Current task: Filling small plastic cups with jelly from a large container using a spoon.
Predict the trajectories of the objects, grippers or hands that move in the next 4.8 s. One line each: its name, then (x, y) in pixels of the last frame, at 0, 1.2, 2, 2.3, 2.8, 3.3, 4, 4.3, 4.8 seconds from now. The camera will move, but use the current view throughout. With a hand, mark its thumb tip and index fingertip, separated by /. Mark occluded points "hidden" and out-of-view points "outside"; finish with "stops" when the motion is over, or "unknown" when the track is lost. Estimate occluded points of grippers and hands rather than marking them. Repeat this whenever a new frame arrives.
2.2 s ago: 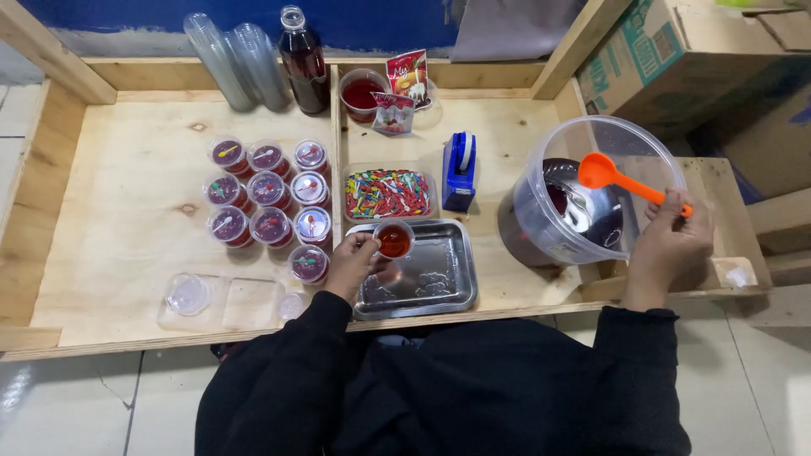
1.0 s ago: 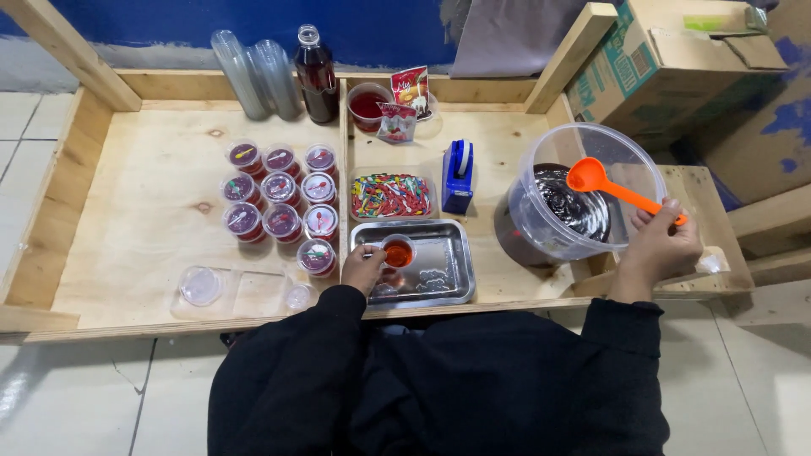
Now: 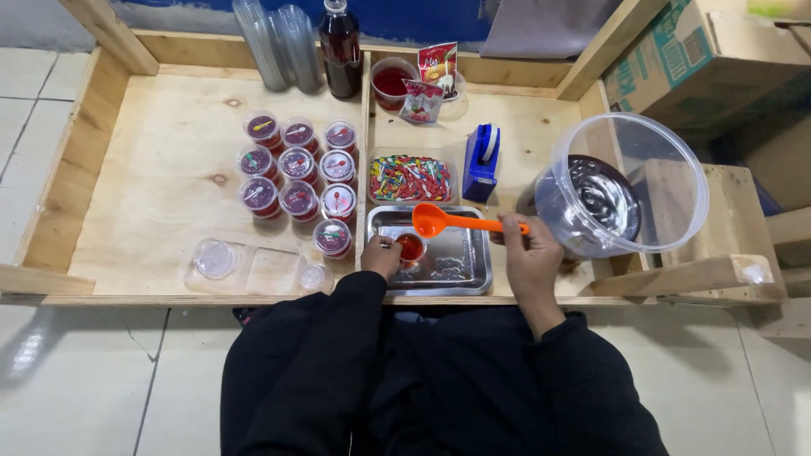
orange plastic ladle: (466, 223) (447, 243) (443, 249) (438, 251) stops
clear round cup lid: (214, 258) (214, 258) (214, 258) (214, 258) (214, 258) (214, 258) (200, 253) (194, 234) (366, 212)
left hand: (398, 248)/(395, 245) (394, 252)/(391, 243) (400, 253)/(394, 239) (402, 248)/(394, 233) (303, 236)/(300, 216) (173, 249)/(173, 247) (181, 246)/(176, 248) (169, 244)/(162, 242) (333, 219)/(338, 206)
right hand: (507, 216)/(500, 216) (484, 265)/(486, 263) (460, 252)/(459, 250) (445, 248)/(442, 239) (334, 265)/(330, 254) (199, 248)/(197, 246) (190, 240)/(194, 237) (185, 223)/(186, 211) (363, 203)/(363, 191)

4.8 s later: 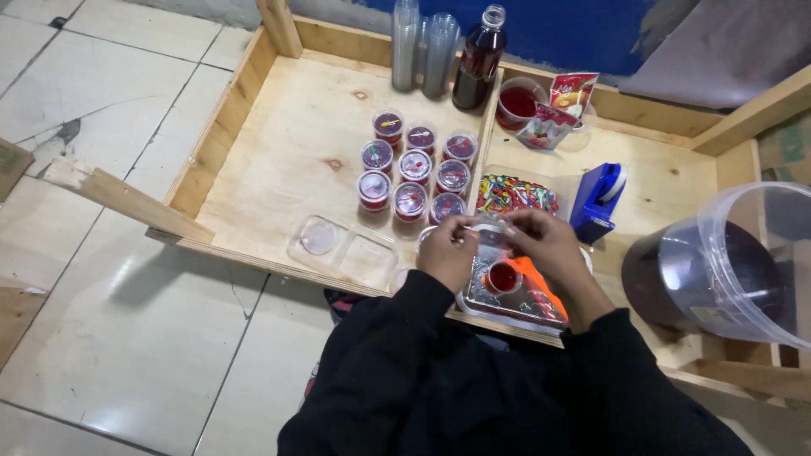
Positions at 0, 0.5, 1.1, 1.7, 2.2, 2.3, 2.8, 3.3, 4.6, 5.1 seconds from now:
clear round cup lid: (488, 233) (528, 276) (499, 282) (500, 284) (501, 284) (501, 284) (501, 283) (503, 278) stops
left hand: (471, 238)/(477, 226) (530, 273)/(529, 262) (507, 275)/(504, 265) (502, 275)/(502, 267) (500, 276)/(502, 271) (500, 275)/(502, 272) (499, 276)/(503, 272) (504, 274)/(506, 270) (513, 282)/(505, 275) (513, 281)/(498, 272)
right hand: (508, 230)/(506, 216) (558, 277)/(557, 267) (527, 281)/(527, 275) (524, 282)/(525, 277) (524, 283)/(526, 277) (524, 282)/(526, 276) (523, 283)/(526, 278) (516, 281)/(525, 276) (519, 281)/(513, 264) (522, 278)/(522, 262)

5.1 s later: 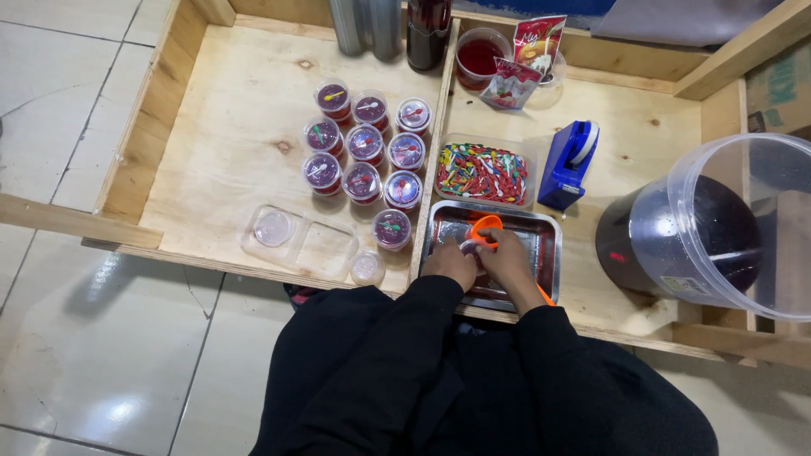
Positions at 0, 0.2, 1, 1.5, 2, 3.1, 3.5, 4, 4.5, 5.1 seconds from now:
left hand: (467, 255)/(453, 247) (463, 250)/(452, 241) (463, 252)/(457, 244) (466, 255)/(454, 252) (468, 258)/(455, 261) (464, 252)/(459, 244) (465, 250)/(459, 237) (465, 251)/(458, 237) (470, 252)/(466, 235) (489, 184)/(489, 175)
right hand: (481, 250)/(480, 234) (480, 257)/(485, 240) (477, 257)/(490, 244) (476, 254)/(477, 235) (476, 254)/(481, 235) (474, 258)/(487, 246) (475, 255)/(489, 240) (475, 253)/(486, 240) (479, 255)/(491, 244) (529, 188)/(529, 183)

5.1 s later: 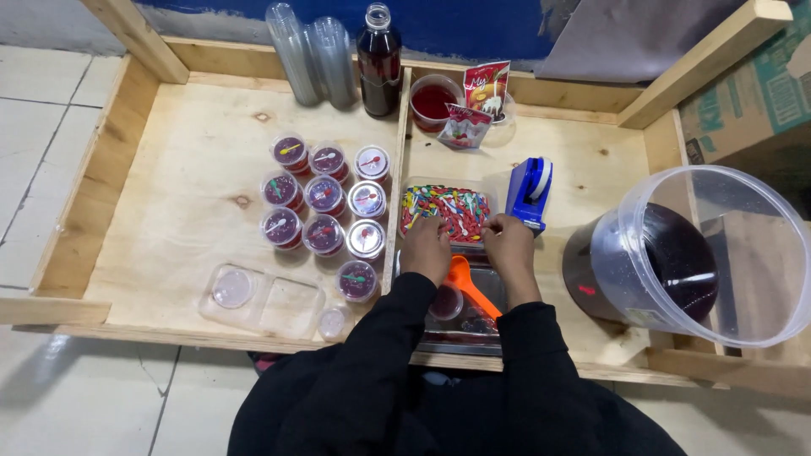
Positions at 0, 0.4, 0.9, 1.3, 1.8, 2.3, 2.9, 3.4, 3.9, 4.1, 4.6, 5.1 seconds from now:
tiny plastic spoon: hidden hidden hidden (463, 217) (451, 259) (444, 287) (448, 298) (450, 295) (445, 296) (443, 297) (449, 294) (450, 295)
left hand: (444, 237)/(444, 228) (453, 214)/(453, 206) (453, 222)/(451, 211) (452, 223)/(452, 213) (443, 263)/(446, 259) (438, 296)/(442, 290) (439, 306)/(440, 299) (438, 303)/(439, 294) (452, 307)/(452, 301) (452, 302)/(454, 294) stops
right hand: (484, 235)/(484, 230) (472, 212)/(471, 208) (471, 210)/(468, 197) (474, 216)/(475, 204) (458, 266)/(457, 254) (455, 295)/(453, 283) (452, 303)/(452, 298) (450, 299)/(453, 298) (543, 230)/(542, 229) (541, 225)/(539, 224) (534, 226)/(532, 224) (543, 223)/(542, 224)

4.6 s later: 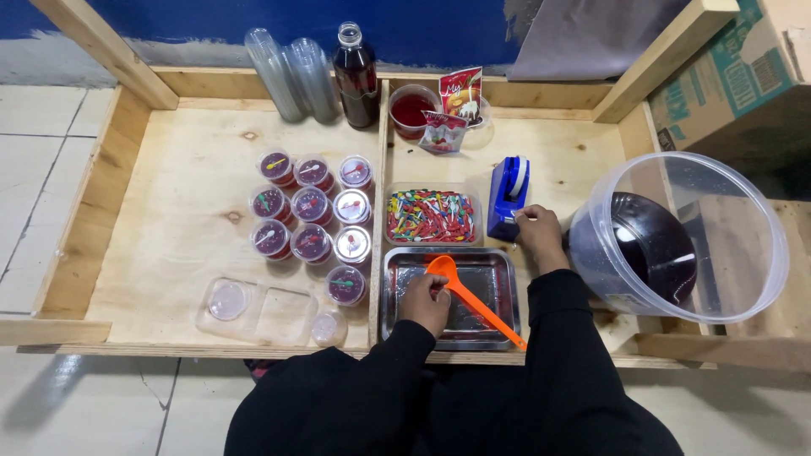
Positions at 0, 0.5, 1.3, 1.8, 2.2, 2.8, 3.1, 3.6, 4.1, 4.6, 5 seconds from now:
tiny plastic spoon: (437, 288) (438, 289) (439, 291) (440, 290) (438, 291) (436, 290) (427, 292) stops
strip of clear tape: hidden hidden hidden hidden (521, 229) (525, 237) (520, 246) (442, 287) (430, 289) stops
left hand: (444, 293)/(445, 283) (445, 293)/(446, 283) (447, 293)/(448, 283) (449, 294)/(449, 286) (448, 295)/(449, 286) (445, 293)/(446, 284) (431, 291)/(430, 281) (415, 300)/(414, 295) (420, 299)/(414, 296) stops
right hand: (518, 218)/(517, 217) (527, 214)/(527, 216) (521, 227)/(531, 219) (520, 230)/(536, 220) (518, 231)/(534, 223) (527, 240)/(539, 233) (526, 247)/(528, 241) (450, 289)/(448, 283) (435, 296)/(436, 291) (430, 296)/(430, 294) (428, 296)/(430, 285)

